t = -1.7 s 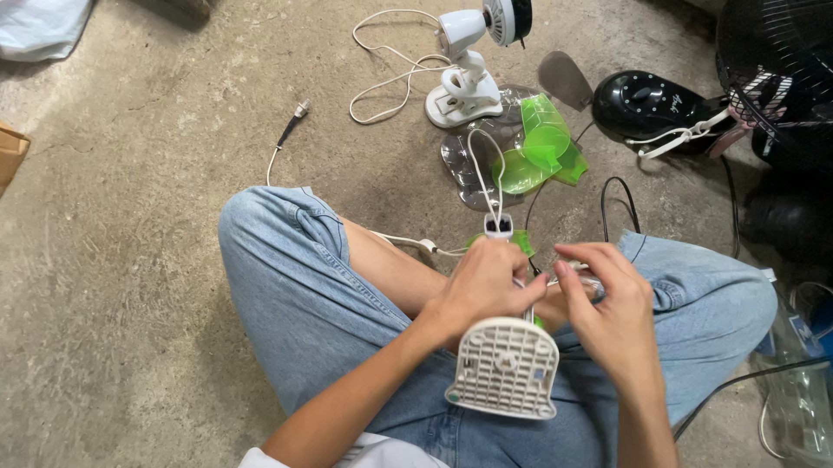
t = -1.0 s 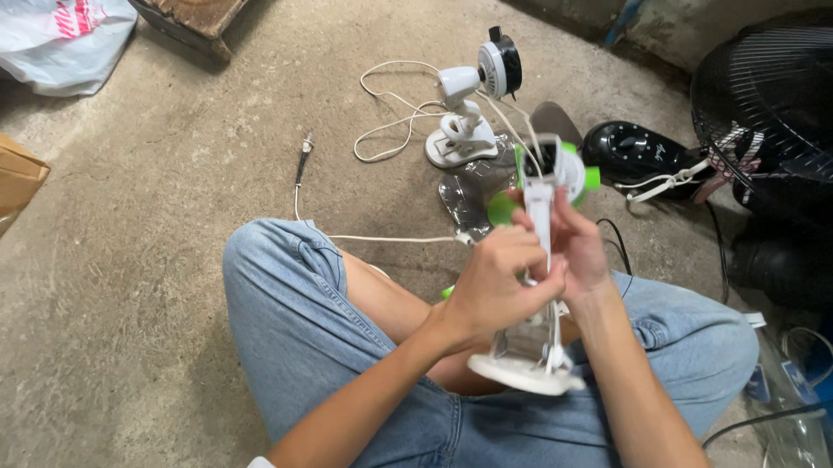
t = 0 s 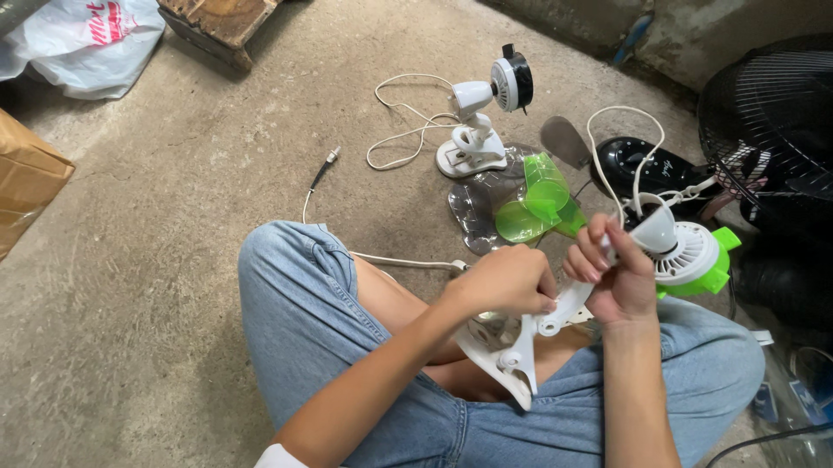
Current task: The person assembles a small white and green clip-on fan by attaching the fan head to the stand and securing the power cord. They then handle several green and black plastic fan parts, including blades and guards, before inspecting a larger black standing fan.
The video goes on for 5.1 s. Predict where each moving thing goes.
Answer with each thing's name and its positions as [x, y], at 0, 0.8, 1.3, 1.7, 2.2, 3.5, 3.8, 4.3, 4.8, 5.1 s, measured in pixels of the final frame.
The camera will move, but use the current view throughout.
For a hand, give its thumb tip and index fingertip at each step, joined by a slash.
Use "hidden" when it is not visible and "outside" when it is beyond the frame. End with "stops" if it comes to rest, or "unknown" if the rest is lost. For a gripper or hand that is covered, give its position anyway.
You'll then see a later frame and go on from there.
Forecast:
white and green clip-on fan: [588, 279] [563, 297] [565, 297] [566, 296] [564, 298] [560, 301] [559, 301] [550, 296] [555, 296] [559, 300]
left hand: [546, 310]/[550, 301] [526, 326]/[530, 321] [523, 322]/[521, 312] [516, 312]/[512, 309] [471, 273]/[459, 269] [532, 322]/[541, 311] [523, 324]/[535, 305] [505, 318]/[505, 316] [482, 263]/[486, 254] [433, 239]/[431, 236]
right hand: [616, 222]/[603, 242] [564, 244]/[577, 266] [561, 247]/[579, 268] [558, 248]/[574, 266] [558, 249]/[577, 270] [560, 243]/[574, 262] [556, 243]/[575, 267] [543, 246]/[555, 259] [551, 249]/[571, 266] [556, 247]/[578, 266]

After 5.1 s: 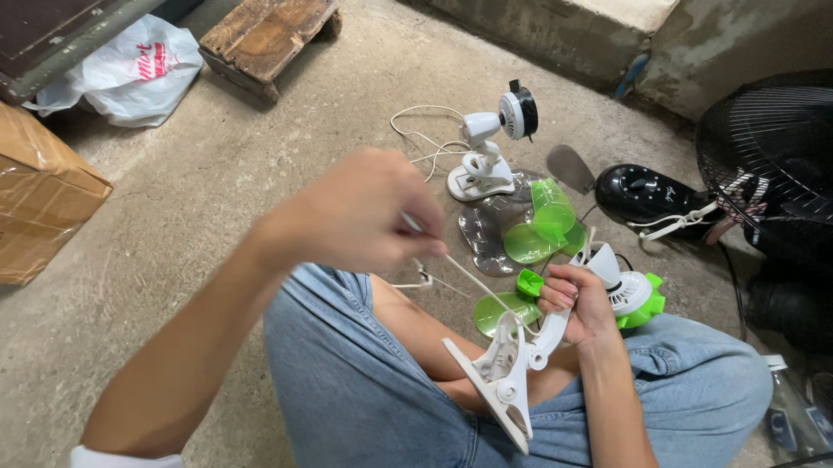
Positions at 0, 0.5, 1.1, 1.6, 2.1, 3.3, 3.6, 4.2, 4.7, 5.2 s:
white and green clip-on fan: [560, 316] [565, 319] [558, 315] [556, 317] [545, 322] [508, 319] [523, 338] [498, 369] [459, 228] [456, 177]
left hand: [434, 249]/[432, 247] [255, 114]/[259, 105] [377, 198]/[377, 179] [588, 282]/[605, 226] [572, 282]/[587, 232] [513, 279]/[503, 225] [543, 312]/[533, 239] [530, 353]/[525, 284] [441, 179]/[430, 127] [403, 105]/[437, 85]
right hand: [556, 265]/[576, 283] [561, 268]/[583, 287] [565, 266]/[579, 279] [570, 300]/[546, 287] [517, 378]/[486, 355] [521, 296]/[526, 276] [508, 296]/[516, 289] [515, 275]/[519, 272] [487, 262]/[494, 255] [497, 219]/[467, 242]

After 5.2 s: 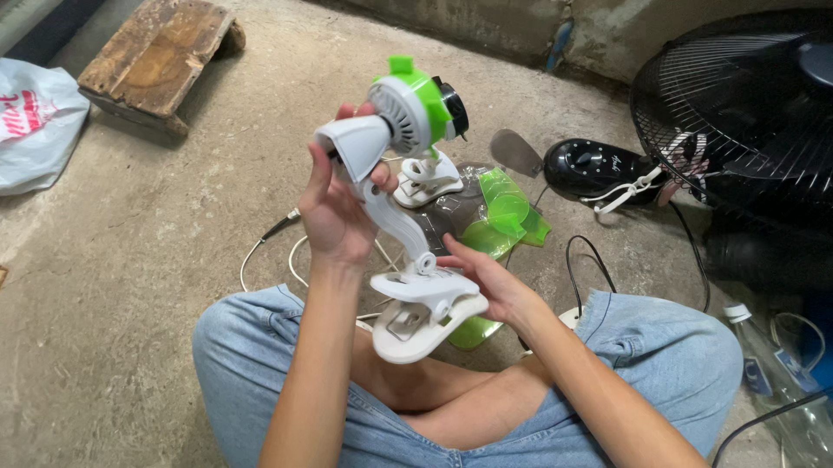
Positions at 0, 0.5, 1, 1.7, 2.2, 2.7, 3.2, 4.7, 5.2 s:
white and green clip-on fan: [391, 214] [504, 135] [488, 131] [439, 152] [421, 170] [439, 165] [445, 167] [476, 169] [450, 188]
left hand: [311, 147]/[347, 116] [430, 175]/[422, 190] [441, 175]/[430, 227] [440, 203]/[438, 224] [421, 214]/[426, 238] [434, 215]/[423, 219] [437, 216]/[428, 200] [430, 207]/[421, 248] [420, 222]/[411, 256]
right hand: [450, 238]/[425, 266] [502, 220]/[482, 205] [503, 205]/[484, 205] [490, 207]/[471, 218] [473, 221]/[463, 230] [481, 215]/[463, 219] [489, 207]/[471, 211] [484, 218]/[479, 225] [485, 218]/[473, 225]

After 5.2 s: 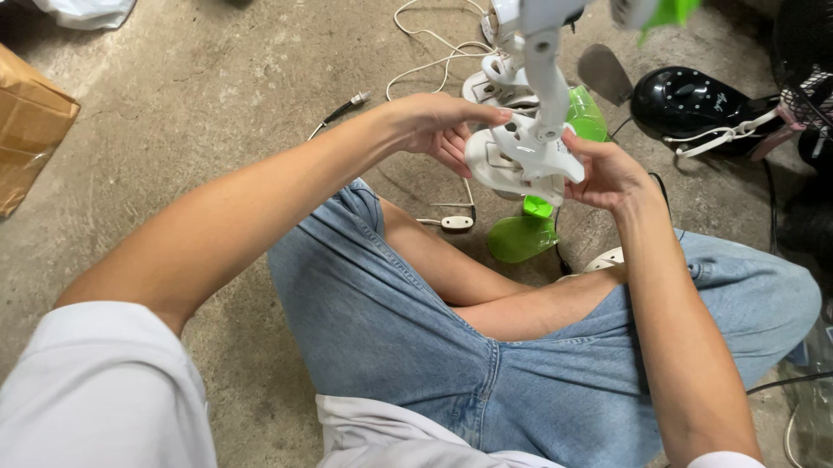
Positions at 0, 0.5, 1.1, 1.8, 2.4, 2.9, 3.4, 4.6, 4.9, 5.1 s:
white and green clip-on fan: [548, 88] [518, 86] [461, 121] [416, 87] outside [438, 28] [439, 29] [448, 16] stops
left hand: [508, 111]/[482, 153] [483, 121]/[470, 183] [465, 166]/[481, 212] [436, 92]/[429, 93] outside [463, 22]/[457, 17] [452, 45]/[446, 23] outside [394, 6]/[395, 51] [401, 12]/[421, 28]
right hand: [572, 138]/[554, 144] [559, 141]/[540, 150] [544, 160]/[543, 137] [499, 170]/[541, 119] [498, 238]/[498, 193] [490, 241]/[487, 202] [490, 240]/[489, 203] [711, 7]/outside [684, 54]/[663, 77] [672, 47]/[641, 107]

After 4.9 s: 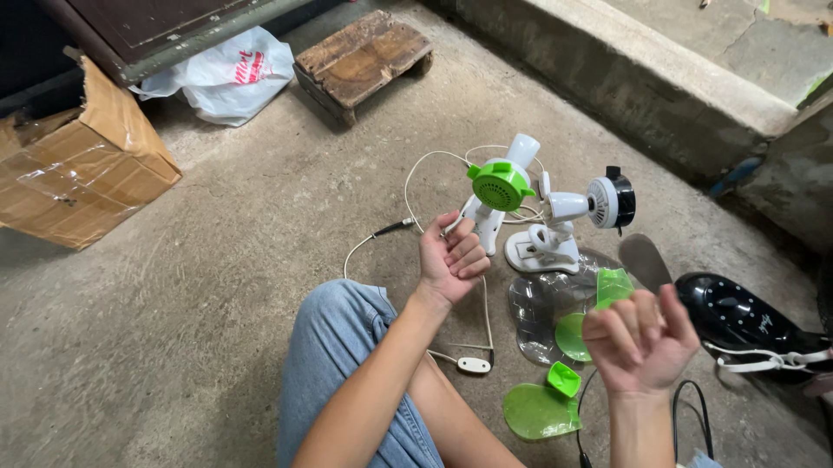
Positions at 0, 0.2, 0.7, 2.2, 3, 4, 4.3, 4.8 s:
left hand: [449, 211]/[443, 242] [453, 215]/[467, 231] [469, 233]/[492, 224] [599, 312]/[603, 305] [606, 314]/[620, 322] [579, 335]/[572, 322] [592, 367]/[585, 325] [539, 399]/[550, 392]
right hand: [683, 310]/[666, 325] [672, 306]/[647, 346] [737, 339]/[700, 321] [718, 352]/[710, 352] [705, 346]/[695, 343] [647, 327]/[644, 316] [620, 309]/[632, 293] [574, 351]/[575, 312]

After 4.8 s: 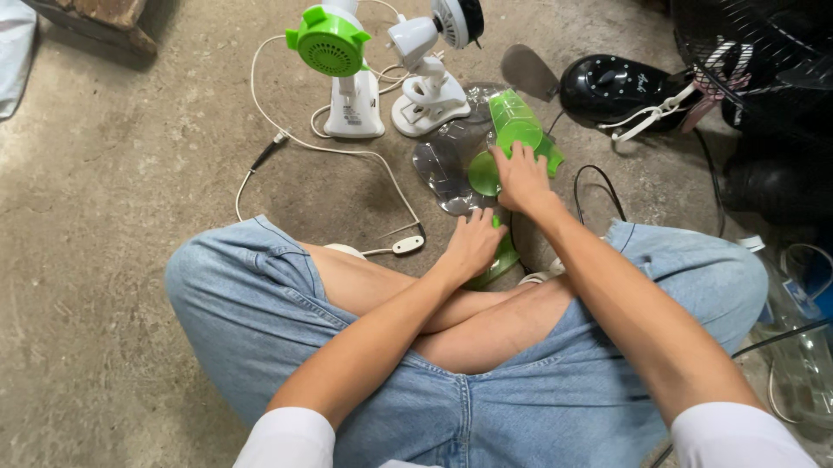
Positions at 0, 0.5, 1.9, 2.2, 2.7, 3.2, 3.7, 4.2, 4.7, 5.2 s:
translucent green fan blade: [515, 121] [538, 117] [454, 135] [460, 138] [460, 145] [447, 138] [433, 116] [471, 148] [450, 146] [439, 139]
translucent green fan blade: [547, 156] [546, 153] [542, 92] [509, 81] [465, 143] [451, 138] [435, 117] [476, 147] [453, 148] [442, 141]
translucent green fan blade: [488, 173] [488, 173] [488, 173] [488, 173] [488, 173] [520, 122] [422, 103] [453, 127] [433, 130] [424, 125]
left hand: [488, 245]/[495, 234] [485, 206]/[485, 195] [449, 155]/[461, 145] [444, 151]/[473, 148] [453, 145]/[478, 149] [442, 140]/[456, 135] [429, 125]/[461, 125] [478, 146]/[496, 153] [460, 145]/[485, 156] [458, 143]/[478, 145]
right hand: [505, 188]/[493, 150] [512, 165]/[508, 158] [571, 98]/[572, 96] [565, 90]/[555, 75] [507, 130]/[508, 92] [536, 138]/[541, 134] [436, 151]/[450, 123] [479, 131]/[484, 86] [467, 179]/[467, 54] [446, 198]/[424, 83]

